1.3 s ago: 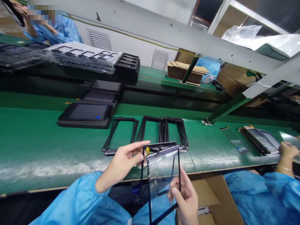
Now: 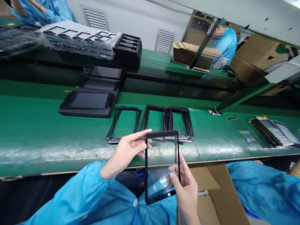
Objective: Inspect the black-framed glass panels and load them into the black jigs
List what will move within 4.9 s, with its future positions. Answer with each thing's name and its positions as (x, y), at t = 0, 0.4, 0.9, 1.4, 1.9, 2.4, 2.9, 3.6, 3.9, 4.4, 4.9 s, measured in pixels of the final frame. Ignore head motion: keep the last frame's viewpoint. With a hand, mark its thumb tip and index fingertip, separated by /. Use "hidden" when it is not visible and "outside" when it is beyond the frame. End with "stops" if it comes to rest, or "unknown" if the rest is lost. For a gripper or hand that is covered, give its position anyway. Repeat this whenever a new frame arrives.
black-bordered glass panel: (162, 167) (162, 169) (160, 177) (163, 177) (155, 163) (156, 164) (153, 171) (154, 175) (155, 177) (160, 167) (160, 169)
black plastic bezel frame: (162, 167) (161, 169) (158, 177) (161, 176) (154, 163) (154, 164) (152, 171) (152, 175) (152, 177) (159, 167) (158, 169)
left hand: (149, 144)/(150, 130) (151, 148)/(152, 137) (149, 155)/(150, 143) (155, 163)/(164, 145) (146, 146)/(140, 137) (143, 146)/(138, 137) (158, 153)/(161, 152) (156, 151)/(160, 153) (154, 152)/(159, 153) (150, 150)/(151, 143) (156, 153)/(161, 148)
right hand: (173, 170)/(180, 155) (183, 166)/(186, 152) (182, 153)/(178, 152) (169, 156)/(167, 150) (190, 155)/(182, 162) (194, 155)/(183, 158) (184, 162)/(180, 159) (185, 152)/(173, 155) (185, 153)/(175, 159) (196, 151)/(184, 147) (181, 158)/(177, 156)

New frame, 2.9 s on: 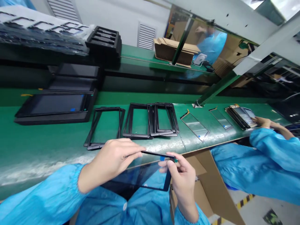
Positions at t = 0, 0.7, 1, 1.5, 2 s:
black-bordered glass panel: (138, 172) (139, 175) (140, 177) (146, 166) (145, 168)
black plastic bezel frame: (138, 172) (139, 175) (140, 177) (146, 166) (145, 168)
left hand: (141, 152)/(145, 151) (139, 151)/(145, 152) (136, 152)/(143, 152) (133, 151)/(135, 143) (140, 153)/(146, 146)
right hand: (168, 157)/(165, 154) (168, 147)/(158, 152) (168, 149)/(159, 155) (179, 145)/(169, 142) (166, 154)/(163, 152)

